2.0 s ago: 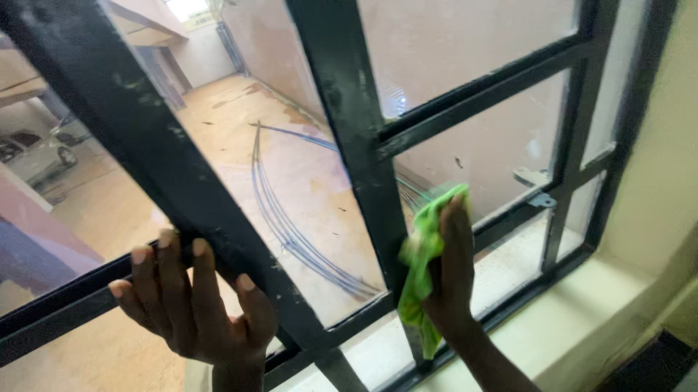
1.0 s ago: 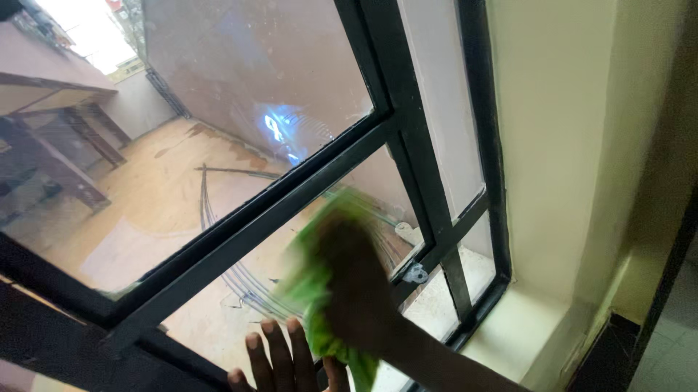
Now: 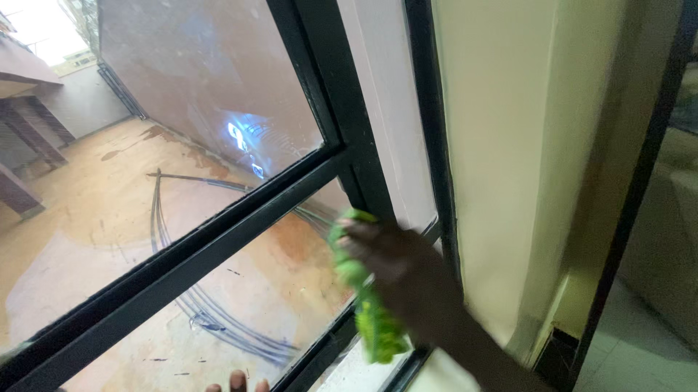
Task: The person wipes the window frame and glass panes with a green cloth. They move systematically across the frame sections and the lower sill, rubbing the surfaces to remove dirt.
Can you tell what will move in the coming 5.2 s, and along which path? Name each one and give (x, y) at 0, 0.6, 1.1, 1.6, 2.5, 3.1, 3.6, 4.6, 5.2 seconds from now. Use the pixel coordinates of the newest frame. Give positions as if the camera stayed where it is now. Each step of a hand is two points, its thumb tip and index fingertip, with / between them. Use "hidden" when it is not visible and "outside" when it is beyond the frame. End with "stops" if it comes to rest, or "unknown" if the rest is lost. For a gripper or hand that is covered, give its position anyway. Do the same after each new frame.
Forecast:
green cloth: (365, 283) (391, 216) (431, 145) (419, 112) (406, 232) (417, 234) (419, 253) (367, 234) (386, 205)
left hand: (289, 376)/(280, 349) (392, 365)/(365, 314) (408, 340)/(374, 312) unknown
right hand: (353, 266)/(341, 242) (391, 230)/(405, 184) (410, 178)/(427, 129) (389, 162)/(391, 114) (393, 266)/(384, 239) (389, 274)/(390, 248) (387, 301)/(381, 277) (364, 267)/(362, 224) (376, 251)/(380, 201)

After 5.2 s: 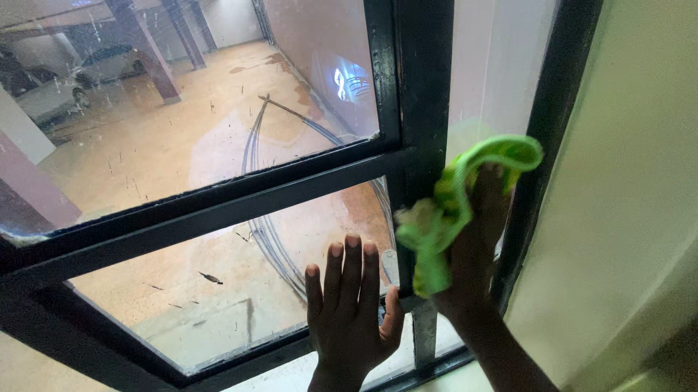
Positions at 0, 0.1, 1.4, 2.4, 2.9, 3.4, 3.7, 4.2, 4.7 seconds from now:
green cloth: (458, 201) (444, 232) (409, 257) (386, 243) (345, 252) (344, 226) (378, 240) (337, 177) (318, 187)
left hand: (391, 292)/(366, 246) (390, 291)/(366, 245) (369, 283)/(318, 241) (327, 273)/(284, 246) (325, 279)/(288, 244) (274, 248)/(226, 215) (270, 227)/(199, 186) (245, 242)/(204, 202) (228, 246)/(182, 209)
right hand: (426, 245)/(453, 195) (427, 257)/(452, 210) (403, 290)/(394, 266) (377, 277)/(372, 258) (363, 266)/(365, 235) (329, 281)/(314, 242) (345, 269)/(334, 240) (313, 221)/(307, 173) (296, 217)/(301, 180)

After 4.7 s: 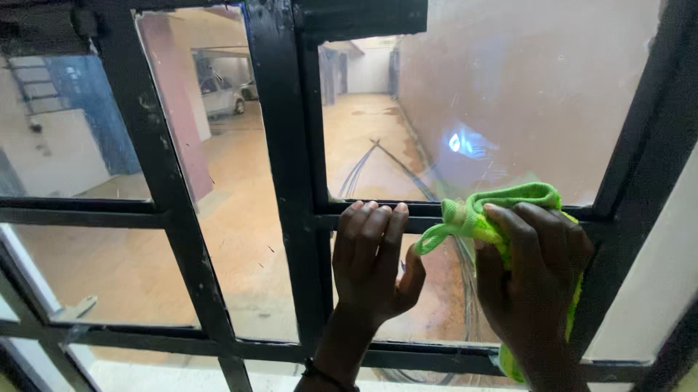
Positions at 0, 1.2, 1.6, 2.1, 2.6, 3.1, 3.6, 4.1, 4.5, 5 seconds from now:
green cloth: (507, 223) (496, 160) (475, 139) (504, 137) (501, 132) (498, 133) (479, 145) (455, 153) (471, 113) (445, 129)
left hand: (414, 243)/(402, 206) (425, 229)/(380, 151) (427, 228)/(378, 157) (422, 230)/(376, 160) (422, 227)/(378, 158) (422, 226)/(377, 157) (420, 225)/(377, 157) (423, 233)/(379, 169) (421, 249)/(384, 191) (408, 259)/(384, 207)
right hand: (480, 239)/(494, 214) (436, 153)/(463, 68) (401, 148)/(412, 76) (422, 143)/(451, 69) (438, 148)/(464, 70) (436, 156)/(462, 71) (429, 157)/(443, 83) (416, 161)/(421, 116) (400, 166)/(397, 90) (391, 159)/(394, 91)

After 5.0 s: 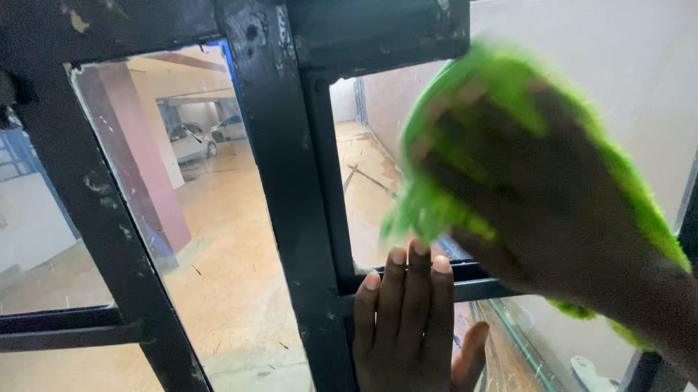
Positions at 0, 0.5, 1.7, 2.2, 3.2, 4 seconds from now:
green cloth: (523, 169) (545, 184) (546, 236) (495, 175) (649, 116) (613, 230)
left hand: (476, 326)/(436, 263) (471, 330)/(439, 275) (461, 330)/(446, 299) (450, 339)/(440, 325) (442, 334)/(434, 340) (446, 333)/(430, 333)
right hand: (451, 210)/(444, 126) (486, 255)/(461, 188) (488, 296)/(477, 257) (379, 257)/(366, 207) (580, 200)/(603, 89) (534, 290)/(524, 242)

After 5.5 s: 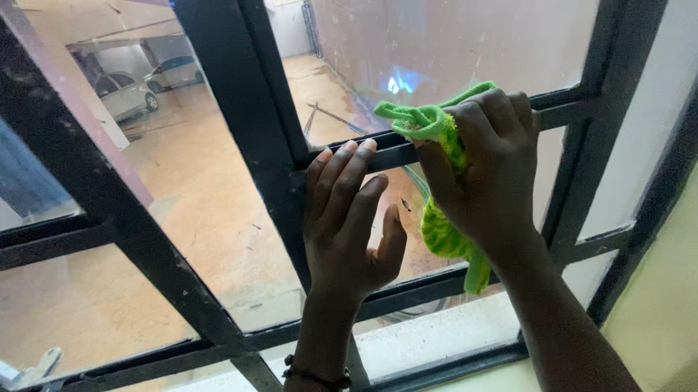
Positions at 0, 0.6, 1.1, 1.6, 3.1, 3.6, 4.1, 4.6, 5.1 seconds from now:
green cloth: (447, 174) (450, 186) (449, 182) (453, 189) (417, 194) (494, 180) (437, 188) (499, 208) (472, 241)
left hand: (391, 202)/(385, 184) (407, 211)/(377, 212) (383, 198)/(370, 211) (391, 199)/(377, 208) (346, 216)/(327, 157) (325, 212)/(314, 153) (345, 204)/(328, 141) (349, 218)/(333, 150) (336, 213)/(334, 154)
right hand: (415, 135)/(443, 131) (409, 132)/(437, 123) (420, 136)/(440, 124) (424, 139)/(444, 127) (365, 168)/(381, 147) (451, 141)/(471, 120) (370, 203)/(381, 153) (430, 226)/(485, 178) (433, 250)/(453, 216)

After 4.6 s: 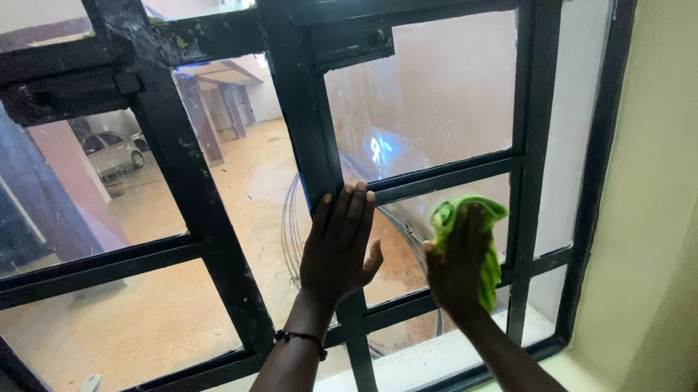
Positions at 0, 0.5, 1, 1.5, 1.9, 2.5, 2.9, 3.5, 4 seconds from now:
green cloth: (469, 234) (453, 261) (425, 251) (449, 277) (444, 280) (496, 262) (468, 289) (470, 297) (492, 316)
right hand: (424, 250)/(458, 214) (426, 270)/(439, 243) (406, 269)/(403, 244) (430, 296)/(447, 276) (438, 292)/(449, 279) (482, 259)/(494, 250) (459, 298)/(468, 280) (462, 305)/(470, 286) (505, 333)/(506, 316)

